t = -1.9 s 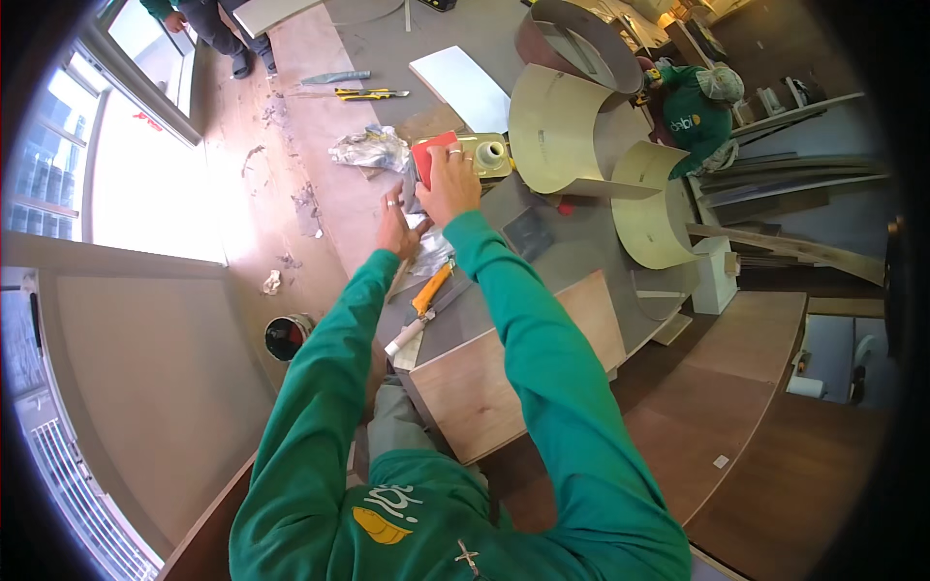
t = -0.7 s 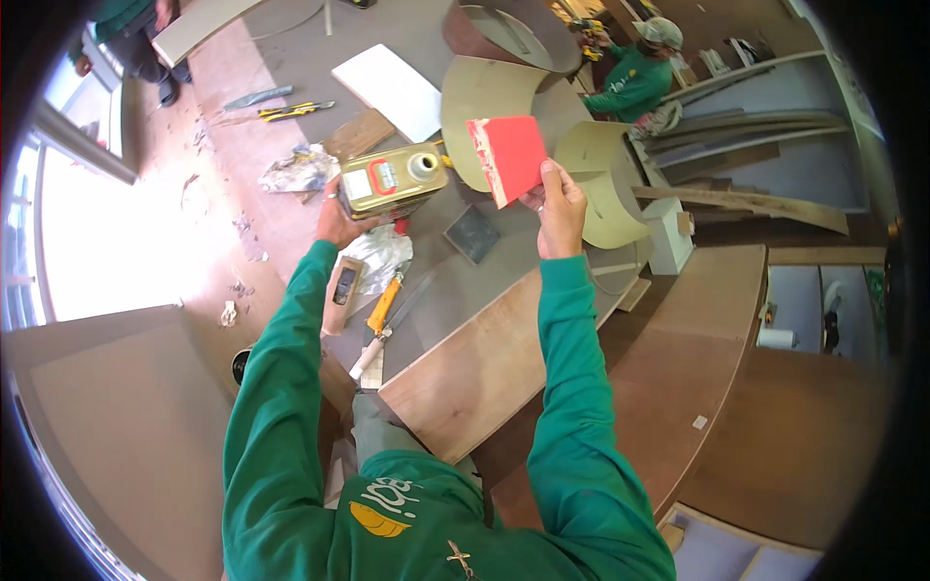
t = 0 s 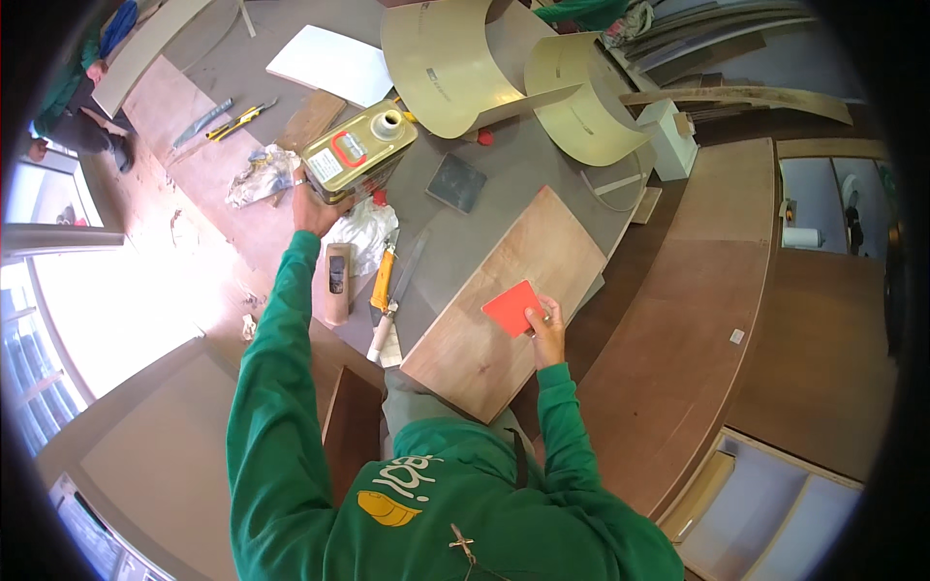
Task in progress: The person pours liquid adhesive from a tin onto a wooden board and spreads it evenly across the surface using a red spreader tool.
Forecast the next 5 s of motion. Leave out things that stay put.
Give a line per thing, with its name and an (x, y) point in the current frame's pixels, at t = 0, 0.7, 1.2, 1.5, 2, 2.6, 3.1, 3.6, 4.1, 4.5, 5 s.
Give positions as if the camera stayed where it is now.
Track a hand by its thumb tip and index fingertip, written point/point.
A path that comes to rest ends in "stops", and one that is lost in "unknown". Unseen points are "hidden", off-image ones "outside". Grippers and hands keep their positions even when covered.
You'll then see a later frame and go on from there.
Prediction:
black and gold adhesive tin: (357, 153) (384, 178) (463, 351) (549, 370) (618, 363) (645, 336) (650, 330) (604, 369) (539, 438) (556, 431) (572, 410)
red spreader: (513, 308) (416, 337) (406, 408) (463, 418) (518, 406) (538, 372) (545, 367) (510, 416) (479, 468) (484, 458) (509, 448)
left hand: (354, 198)/(320, 169) (352, 223)/(308, 186) (412, 389)/(372, 342) (487, 403)/(459, 366) (558, 381)/(542, 337) (589, 343)/(577, 295) (597, 329)/(584, 278) (561, 388)/(535, 353) (504, 457)/(469, 437) (514, 445)/(488, 419) (531, 435)/(497, 408)
right hand: (534, 309)/(535, 303) (437, 328)/(425, 320) (416, 402)/(407, 391) (472, 410)/(462, 401) (529, 394)/(515, 386) (551, 359)/(535, 350) (559, 351)/(541, 342) (520, 401)/(502, 395) (483, 456)/(470, 451) (489, 445)/(476, 441) (513, 435)/(501, 432)

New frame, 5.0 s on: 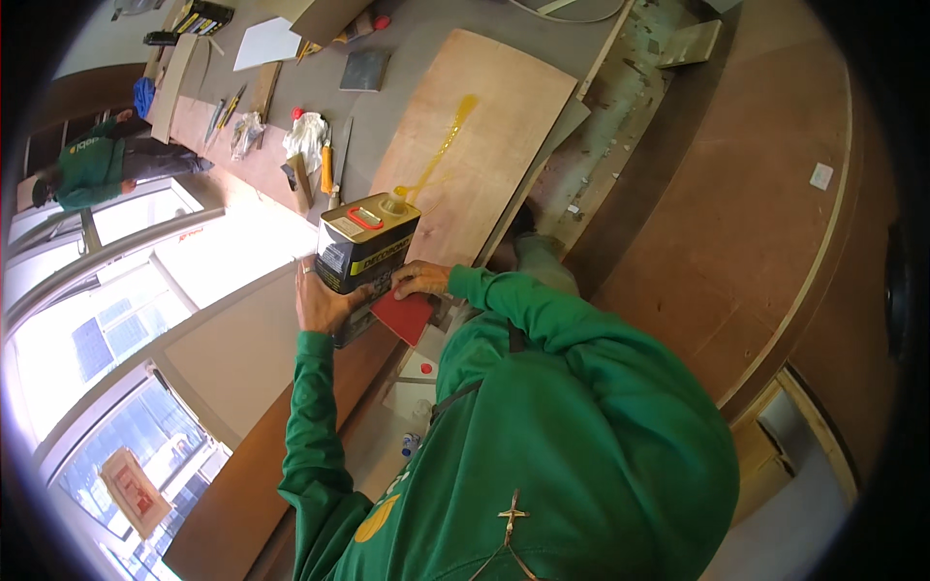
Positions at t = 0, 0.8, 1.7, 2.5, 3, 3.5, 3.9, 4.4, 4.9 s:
black and gold adhesive tin: (365, 253) (375, 268) (360, 250) (208, 135) (243, 133) (259, 165) hidden hidden hidden
red spreader: (404, 314) (478, 207) (446, 176) (452, 197) (452, 186) (406, 210) (405, 230) (401, 249) (415, 203)
left hand: (369, 288)/(322, 255) (380, 310)/(334, 291) (376, 292)/(327, 280) (221, 147)/(203, 159) (256, 135)/(238, 142) (261, 154)/(236, 161) (298, 267)/(280, 272) (344, 294)/(333, 292) (360, 279)/(355, 276)
right hand: (400, 297)/(400, 296) (472, 196)/(470, 195) (464, 178)/(456, 177) (451, 194)/(458, 182) (453, 184)/(461, 183) (418, 215)/(407, 201) (413, 240)/(404, 225) (399, 251)/(395, 242) (422, 199)/(414, 190)

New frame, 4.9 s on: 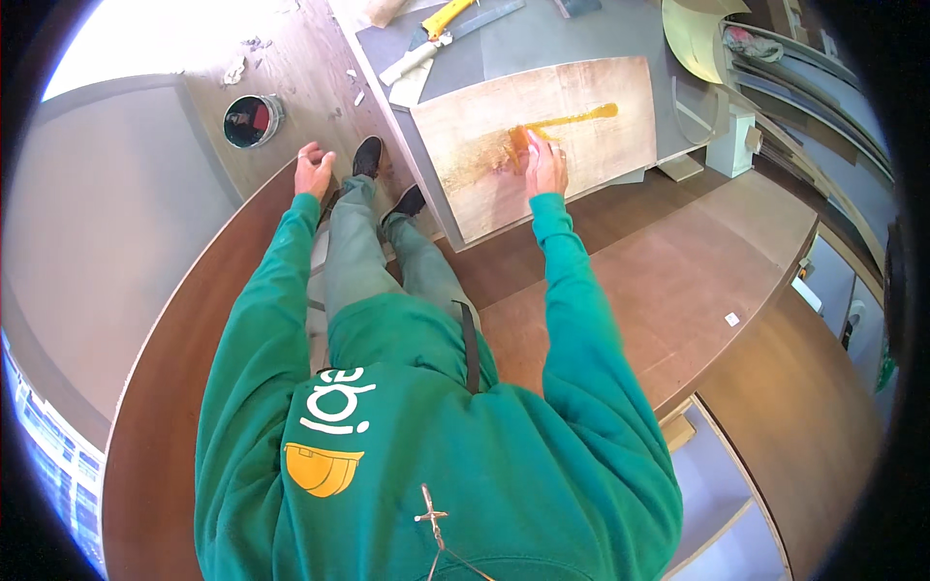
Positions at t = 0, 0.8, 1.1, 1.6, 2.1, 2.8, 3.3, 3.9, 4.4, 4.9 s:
red spreader: (520, 142) (505, 120) (512, 116) (416, 155) (514, 112) (490, 113) (432, 121) (488, 122) (501, 152) (482, 164)
left hand: (332, 154)/(316, 144) (327, 161)/(311, 152) (305, 177)/(292, 172) (309, 162)/(297, 157) (301, 170)/(289, 167) (301, 159)/(290, 156) (300, 159)/(290, 156) (298, 161)/(288, 157) (307, 166)/(296, 161) (304, 182)/(294, 177)
right hand: (534, 148)/(532, 133) (512, 132)/(513, 117) (523, 123)/(523, 107) (431, 165)/(428, 149) (516, 118)/(524, 111) (491, 122)/(491, 108) (435, 128)/(433, 115) (495, 130)/(497, 114) (505, 168)/(506, 151) (490, 175)/(489, 160)

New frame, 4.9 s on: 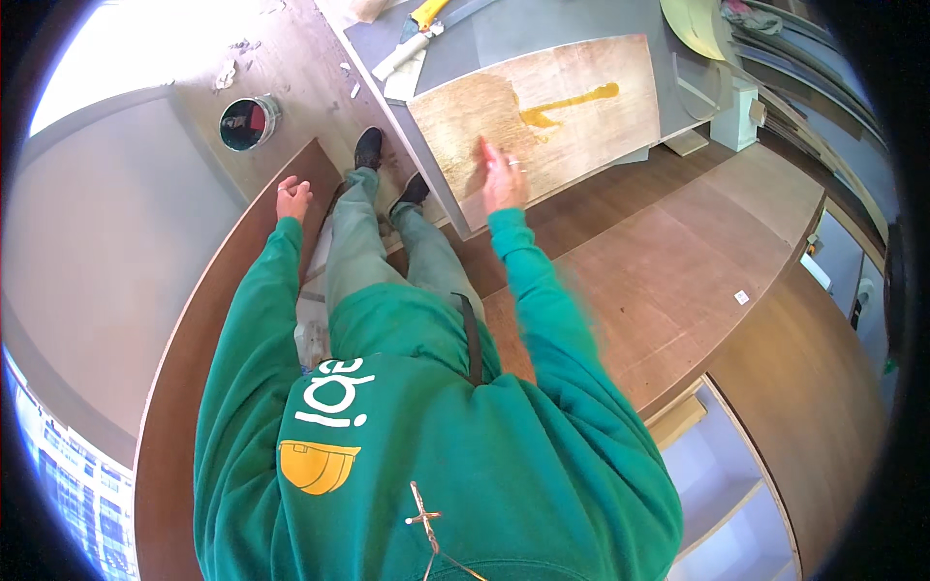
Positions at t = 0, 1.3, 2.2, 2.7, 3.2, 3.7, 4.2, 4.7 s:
red spreader: (484, 153) (477, 216) (471, 234) (522, 162) (512, 127) (543, 209) (553, 111) (556, 166)
left hand: (306, 183)/(296, 178) (336, 213)/(324, 207) (341, 218)/(329, 214) (335, 215)/(324, 209) (347, 240)/(334, 237) (361, 225)/(348, 221) (350, 238)/(338, 235) (351, 220)/(340, 216)
right hand: (493, 164)/(491, 149) (488, 220)/(481, 206) (484, 243)/(473, 231) (544, 165)/(526, 154) (534, 131)/(516, 123) (562, 211)/(546, 206) (572, 114)/(557, 107) (569, 175)/(553, 165)

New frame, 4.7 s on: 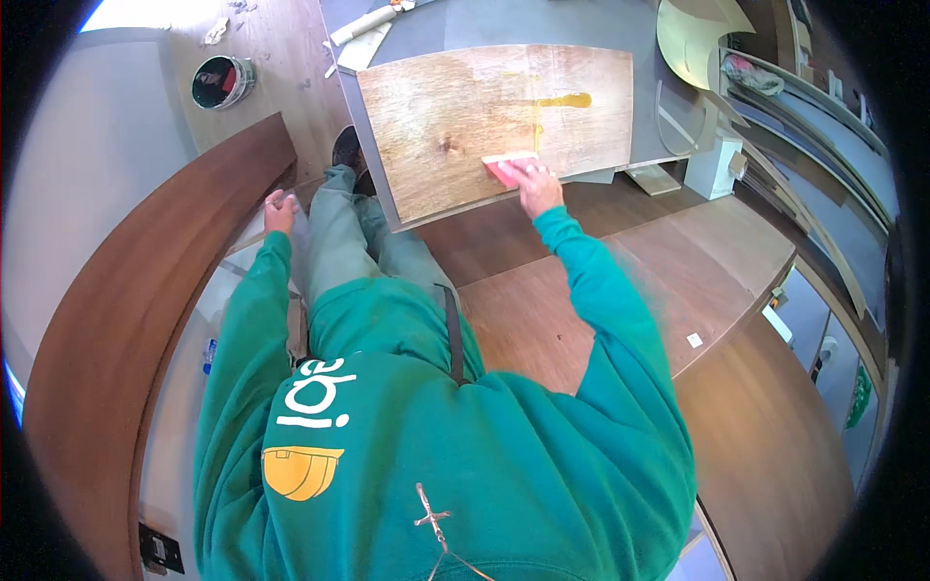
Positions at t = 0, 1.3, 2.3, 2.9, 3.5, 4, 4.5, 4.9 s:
red spreader: (507, 168) (500, 192) (541, 132) (529, 139) (579, 102) (561, 82) (564, 192) (586, 106)
left hand: (290, 195)/(281, 190) (293, 228)/(282, 222) (293, 230)/(285, 224) (326, 243)/(316, 238) (312, 223)/(302, 216) (346, 242)/(336, 237) (352, 224)/(341, 218) (356, 238)/(344, 233)
right hand: (521, 180)/(504, 167) (517, 206)/(505, 190) (557, 141)/(543, 127) (542, 150)/(528, 138) (592, 112)/(583, 97) (578, 91)/(564, 80) (581, 197)/(566, 190) (601, 112)/(590, 102)

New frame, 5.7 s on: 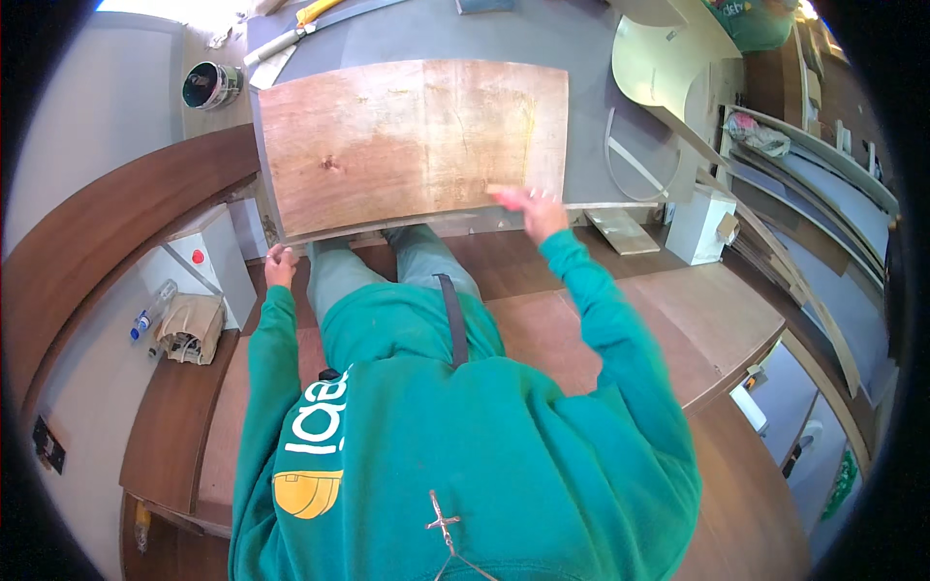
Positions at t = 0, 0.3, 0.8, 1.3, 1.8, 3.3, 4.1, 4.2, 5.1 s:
red spreader: (507, 198) (516, 141) (507, 143) (524, 158) (529, 124) (547, 179) (569, 199) (558, 174) (556, 177)
left hand: (288, 249)/(282, 244) (278, 263)/(272, 258) (290, 268)/(283, 263) (291, 260)/(285, 256) (290, 275)/(283, 271) (295, 260)/(289, 257) (292, 272)/(286, 268) stops
right hand: (532, 210)/(516, 196) (537, 146)/(522, 135) (527, 151)/(511, 140) (544, 169)/(527, 157) (549, 135)/(527, 132) (563, 191)/(548, 177) (584, 210)/(569, 196) (575, 184)/(559, 170) (573, 192)/(557, 173)

